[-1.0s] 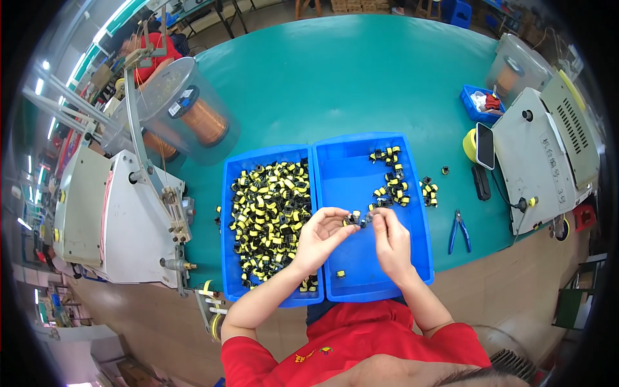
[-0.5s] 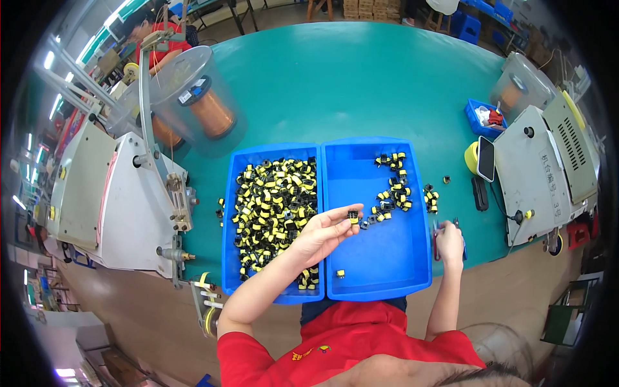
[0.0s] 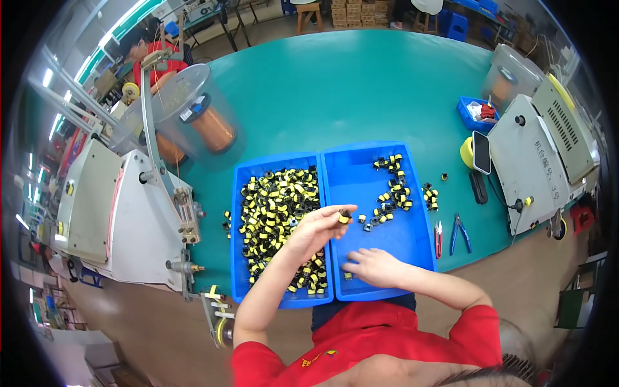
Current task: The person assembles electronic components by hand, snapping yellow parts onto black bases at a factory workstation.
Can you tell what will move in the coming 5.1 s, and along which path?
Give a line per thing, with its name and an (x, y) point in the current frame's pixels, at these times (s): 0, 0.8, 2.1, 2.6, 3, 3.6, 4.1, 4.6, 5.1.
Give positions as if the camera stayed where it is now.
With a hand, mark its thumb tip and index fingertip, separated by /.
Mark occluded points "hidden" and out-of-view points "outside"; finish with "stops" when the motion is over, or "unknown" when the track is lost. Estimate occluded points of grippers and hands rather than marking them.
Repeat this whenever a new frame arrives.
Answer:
yellow and black component: (344, 217) hidden (334, 207) hidden hidden hidden hidden hidden hidden
yellow and black component: hidden hidden hidden (360, 221) (354, 221) (336, 219) (330, 227) (330, 232) hidden
yellow and black component: hidden hidden hidden hidden hidden (363, 213) (352, 221) (342, 211) (333, 219)
left hand: (336, 213)/(352, 208) (308, 204)/(297, 212) (329, 211)/(336, 197) (345, 221)/(351, 214) (350, 224)/(350, 211) (334, 213)/(341, 208) (353, 228)/(350, 212) (335, 211)/(346, 205) (346, 222)/(339, 212)
right hand: (360, 269)/(352, 260) (357, 225)/(364, 207) (370, 201)/(350, 217) (371, 207)/(353, 217) (374, 202)/(358, 211) (370, 198)/(358, 222) (370, 205)/(353, 219) (364, 205)/(354, 216) (364, 209)/(355, 211)

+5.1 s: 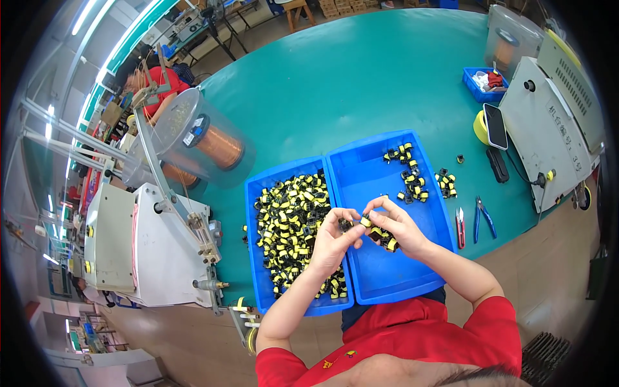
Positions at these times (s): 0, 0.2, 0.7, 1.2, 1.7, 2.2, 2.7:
yellow and black component: (345, 224) (346, 228) (311, 215) hidden hidden hidden hidden
yellow and black component: (367, 222) (364, 221) (323, 204) hidden hidden hidden hidden
yellow and black component: hidden hidden (365, 221) (366, 225) (354, 218) (348, 223) (349, 233)
left hand: (358, 226)/(350, 216) (362, 227)/(353, 215) (320, 207)/(315, 193) (338, 213)/(333, 202) (358, 225)/(355, 204) (344, 218)/(353, 206) (351, 218)/(362, 211)

